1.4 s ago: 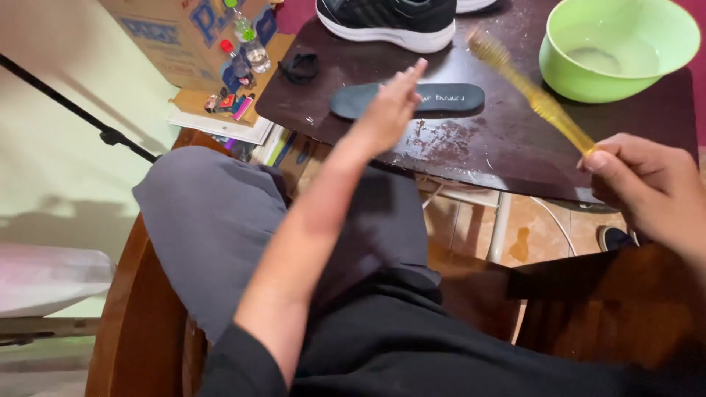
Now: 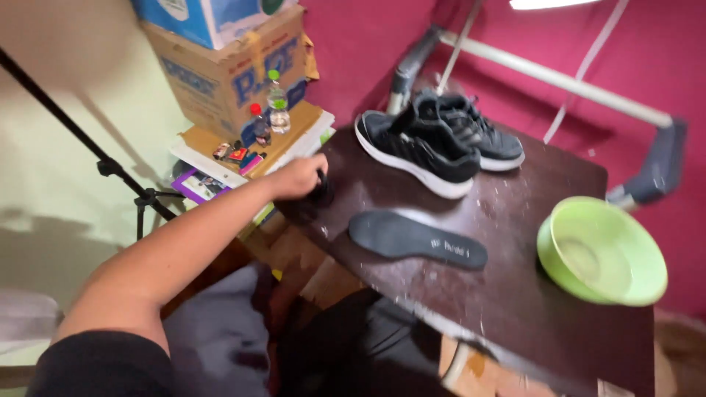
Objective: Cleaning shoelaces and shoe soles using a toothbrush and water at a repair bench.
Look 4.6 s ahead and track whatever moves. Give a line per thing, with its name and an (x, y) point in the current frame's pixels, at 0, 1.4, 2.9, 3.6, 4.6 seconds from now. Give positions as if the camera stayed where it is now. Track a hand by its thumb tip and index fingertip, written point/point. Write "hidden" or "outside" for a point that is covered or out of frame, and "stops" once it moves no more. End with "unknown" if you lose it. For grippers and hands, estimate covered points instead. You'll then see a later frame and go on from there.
yellow toothbrush: hidden hidden outside (614, 219) (471, 222)
black insole: (417, 239) (315, 150) (315, 157) stops
black shoelace: (321, 190) hidden (321, 233) (493, 248) (425, 207)
left hand: (318, 171)/(325, 174) (273, 149)/(268, 151) (288, 238)/(301, 180) (399, 286)/(418, 239) (385, 231)/(374, 242)

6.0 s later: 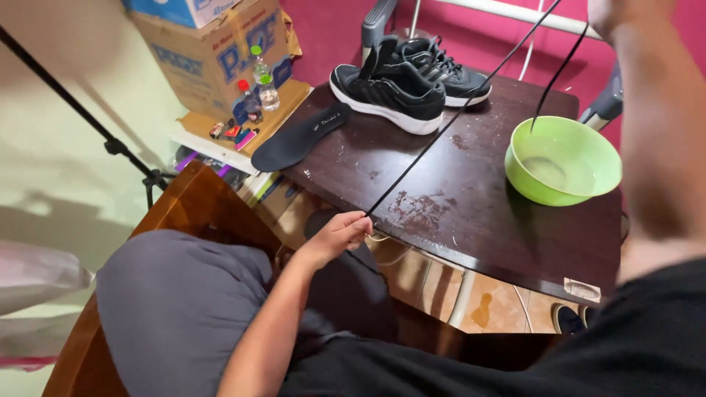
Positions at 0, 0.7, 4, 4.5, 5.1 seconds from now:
yellow toothbrush: hidden (383, 224) (440, 93) (432, 115) (426, 113)
black shoelace: (474, 94) (477, 159) (464, 133) (462, 144) (447, 148)
left hand: (368, 218)/(371, 234) (394, 227)/(399, 240) unknown
right hand: (537, 52)/(538, 62) (421, 219)/(408, 216) (474, 111)/(473, 107) (459, 125)/(462, 121) (449, 123)/(453, 116)

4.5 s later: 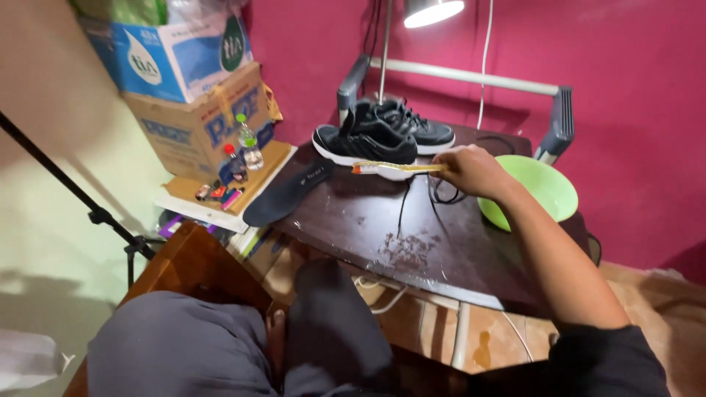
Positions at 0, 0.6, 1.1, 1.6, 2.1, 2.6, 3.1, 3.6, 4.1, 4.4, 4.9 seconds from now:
yellow toothbrush: (408, 169) (403, 167) (542, 174) (378, 197) (436, 132) (540, 185) (541, 187) (416, 259) (411, 259) (414, 257) (407, 266)
black shoelace: (438, 192) (425, 197) (432, 201) (428, 203) (432, 193) (439, 209) (436, 210) (440, 219) stops
right hand: (433, 176)/(435, 172) (424, 175)/(427, 168) (556, 202)/(552, 215) (398, 240)/(404, 222) (452, 148)/(475, 149) (556, 189)/(567, 200) (560, 199)/(568, 199) (441, 282)/(428, 264) (438, 276)/(422, 261) (441, 276)/(425, 261) (435, 280)/(420, 269)

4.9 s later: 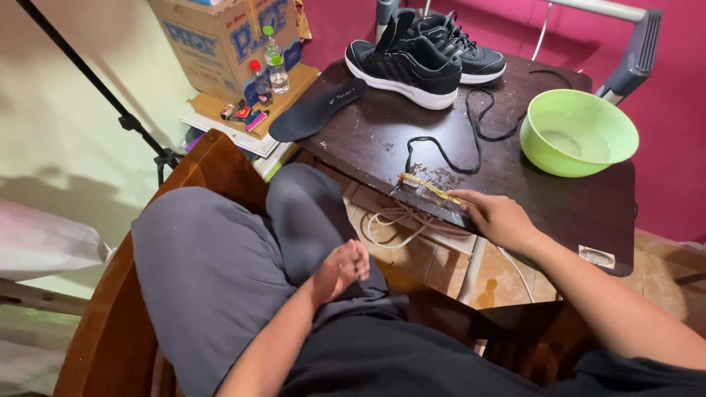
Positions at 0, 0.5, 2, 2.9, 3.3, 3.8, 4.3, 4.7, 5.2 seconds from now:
yellow toothbrush: (437, 191) (440, 191) (433, 204) (453, 193) (444, 197) (437, 199) (436, 201) (436, 201) (440, 195)
black shoelace: (478, 146) (479, 152) (480, 152) (490, 153) (494, 154) (491, 153) (490, 151) (490, 153) (486, 158)
left hand: (357, 241)/(361, 251) (354, 204)/(351, 219) (395, 204)/(392, 209) (391, 209)/(389, 213) (385, 203)/(383, 209) (377, 200)/(378, 206) (391, 209)/(390, 211) (399, 212)/(401, 210) (407, 220)/(407, 223)
right hand: (465, 207)/(450, 195) (467, 209)/(456, 196) (462, 219)/(449, 203) (476, 213)/(468, 199) (470, 216)/(465, 204) (471, 219)/(462, 204) (465, 219)/(455, 205) (462, 220)/(455, 209) (470, 214)/(463, 201)

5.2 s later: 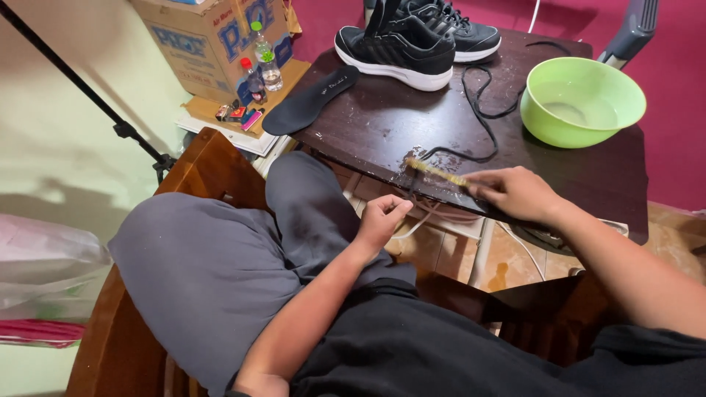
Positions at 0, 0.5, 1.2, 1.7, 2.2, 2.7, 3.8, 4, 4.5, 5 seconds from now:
yellow toothbrush: (443, 174) (442, 172) (435, 188) (448, 170) (445, 178) (446, 176) (446, 179) (448, 174) (461, 164) (456, 168)
right hand: (475, 191)/(467, 179) (476, 190)/(463, 177) (467, 199)/(457, 187) (473, 188)/(459, 172) (478, 192)/(470, 181) (479, 191)/(461, 177) (482, 193)/(463, 179) (484, 190)/(462, 175) (489, 188)/(465, 171) (490, 187)/(473, 173)

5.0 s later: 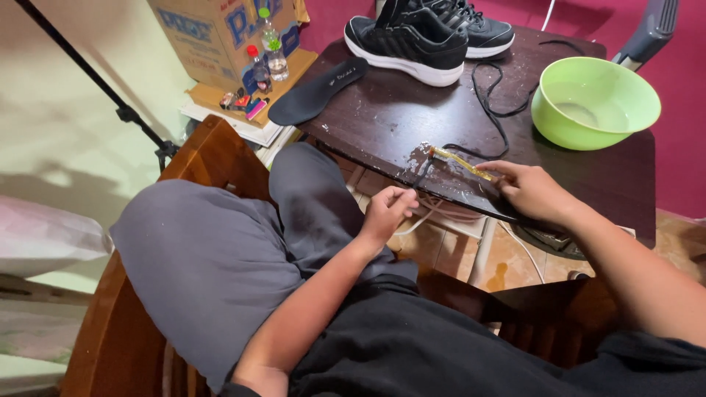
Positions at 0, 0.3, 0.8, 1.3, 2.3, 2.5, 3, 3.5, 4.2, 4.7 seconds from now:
yellow toothbrush: (463, 164) (457, 166) (455, 164) (467, 160) (455, 175) (450, 179) (454, 168) (453, 170) (442, 180) (436, 183)
black shoelace: (498, 126) (487, 124) (488, 123) (486, 121) (479, 113) (466, 110) (467, 109) (468, 105) (465, 104) (443, 103)
right hand: (497, 185)/(481, 170) (485, 185)/(468, 171) (485, 182)/(464, 165) (494, 186)/(471, 166) (484, 191)/(470, 179) (483, 193)/(467, 180) (489, 192)/(465, 177) (488, 192)/(464, 174) (474, 199)/(455, 184) (475, 199)/(455, 185)

